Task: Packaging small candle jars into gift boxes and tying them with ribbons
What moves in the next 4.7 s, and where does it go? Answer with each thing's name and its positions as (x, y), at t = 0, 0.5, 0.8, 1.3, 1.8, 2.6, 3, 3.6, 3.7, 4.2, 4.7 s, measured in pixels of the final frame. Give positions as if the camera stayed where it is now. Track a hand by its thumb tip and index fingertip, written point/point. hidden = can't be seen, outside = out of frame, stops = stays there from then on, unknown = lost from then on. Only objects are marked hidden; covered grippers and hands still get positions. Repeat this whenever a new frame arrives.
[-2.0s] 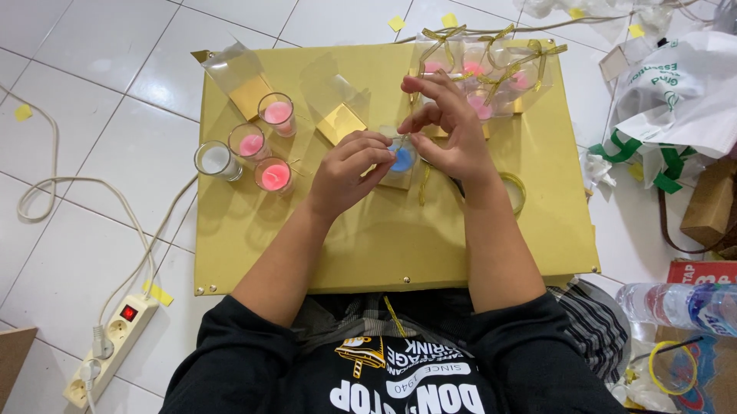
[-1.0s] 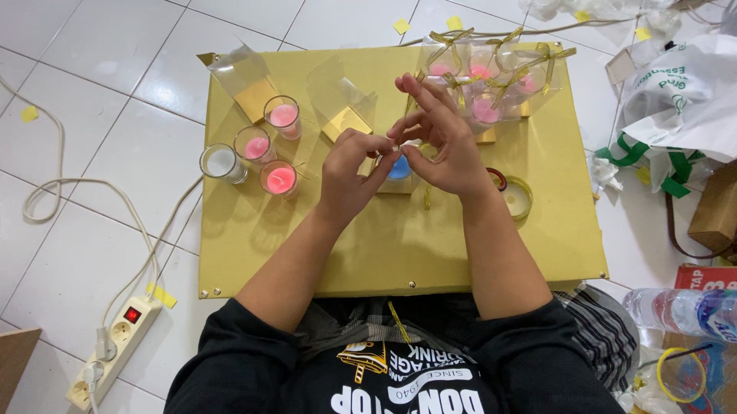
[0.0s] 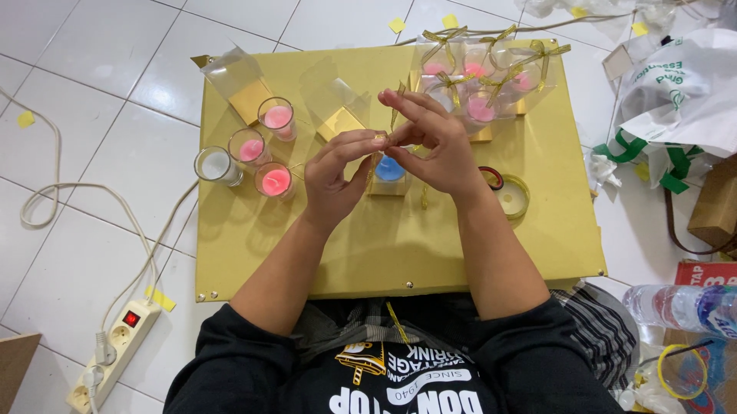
gold ribbon piece: (386, 140) (390, 136) (392, 137) (394, 133) (389, 125) (387, 115) (386, 130) (384, 129) (381, 129) (395, 141) (398, 142)
left hand: (379, 152)/(382, 142) (383, 151)/(383, 147) (386, 146)/(389, 140) (387, 143)/(389, 140) (382, 133)/(383, 121) (394, 121)/(379, 92) (394, 121)/(389, 115) (385, 122)/(385, 126) (382, 120)/(383, 123) (396, 134)/(395, 128) (396, 135)/(393, 123)
right hand: (386, 147)/(391, 91) (395, 130)/(439, 59) (395, 123)/(402, 110) (398, 116)/(408, 120) (395, 118)/(409, 109) (389, 119)/(394, 112) (393, 112)/(395, 113) (394, 117)/(398, 113) (389, 132)/(390, 117) (401, 137)/(396, 139) (389, 154)/(401, 143)

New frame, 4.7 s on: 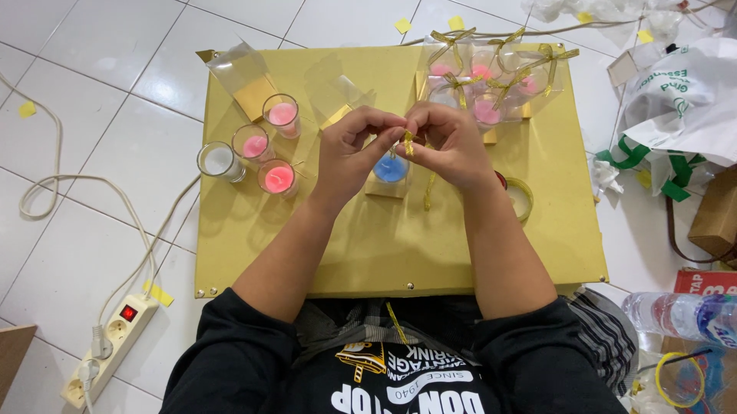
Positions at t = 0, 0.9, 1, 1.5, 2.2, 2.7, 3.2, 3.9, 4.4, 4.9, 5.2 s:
gold ribbon piece: (407, 140) (405, 128) (405, 129) (401, 134) (400, 138) (390, 144) (400, 142) (405, 143) (402, 145) stops
left hand: (405, 133)/(403, 121) (378, 119)/(376, 132) (373, 122)/(372, 140) (354, 114)/(350, 136) (347, 119)/(337, 142) (349, 128)/(338, 149) (396, 143)/(397, 130) (390, 143)/(381, 151) (387, 147)/(376, 155) (380, 151)/(367, 158) (378, 151)/(360, 158)
right hand: (397, 152)/(409, 142) (435, 104)/(425, 117) (436, 104)/(423, 111) (451, 98)/(443, 110) (423, 111)/(420, 127) (401, 155)/(399, 140) (405, 150)/(405, 143) (423, 145)/(421, 137) (420, 141)/(421, 143) stops

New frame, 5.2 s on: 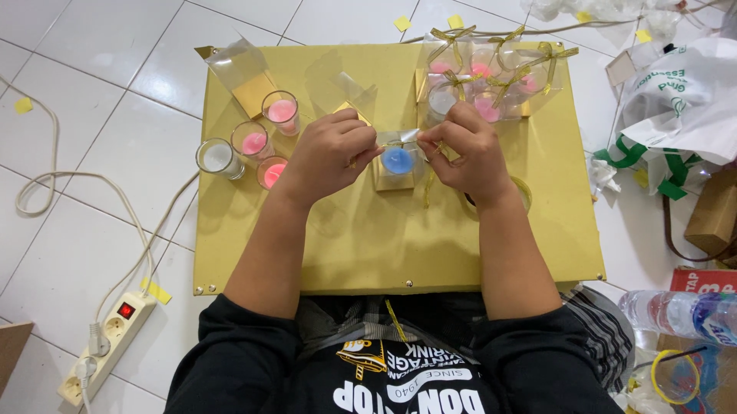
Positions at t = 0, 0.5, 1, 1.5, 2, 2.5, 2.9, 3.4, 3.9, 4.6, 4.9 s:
left hand: (377, 147)/(359, 153) (376, 146)/(365, 153) (411, 159)/(385, 160) (402, 142)/(392, 143) (392, 138)/(389, 144) (391, 141)/(392, 141) (384, 130)/(396, 130) (380, 137)/(399, 136) (387, 144)/(385, 144) (401, 137)/(396, 143) (396, 133)/(388, 144)

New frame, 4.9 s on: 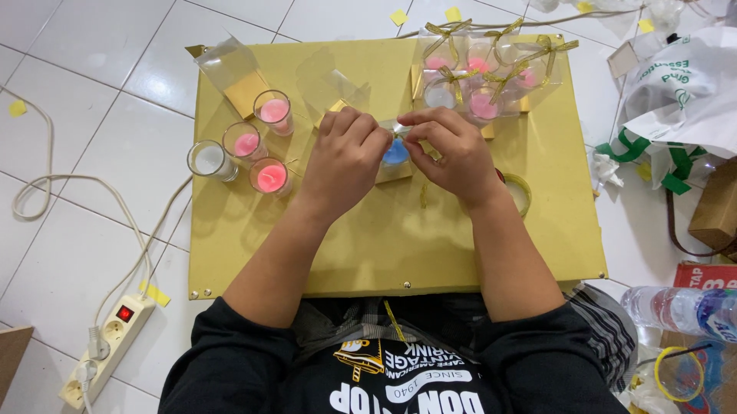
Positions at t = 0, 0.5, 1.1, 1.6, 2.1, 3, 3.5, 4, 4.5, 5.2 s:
left hand: (390, 132)/(381, 143) (381, 132)/(376, 143) (402, 147)/(394, 154) (395, 145)/(393, 149) (395, 141)/(402, 150) (399, 135)/(402, 134) (394, 135)/(391, 131) (398, 144)/(395, 132) (397, 140)/(394, 132) (391, 136)/(398, 142)
right hand: (406, 138)/(412, 140) (410, 134)/(415, 140) (410, 133)/(412, 140) (406, 134)/(413, 134) (407, 136)/(410, 135) (403, 143)/(406, 160) (407, 130)/(405, 137) (409, 129)/(403, 133) stops

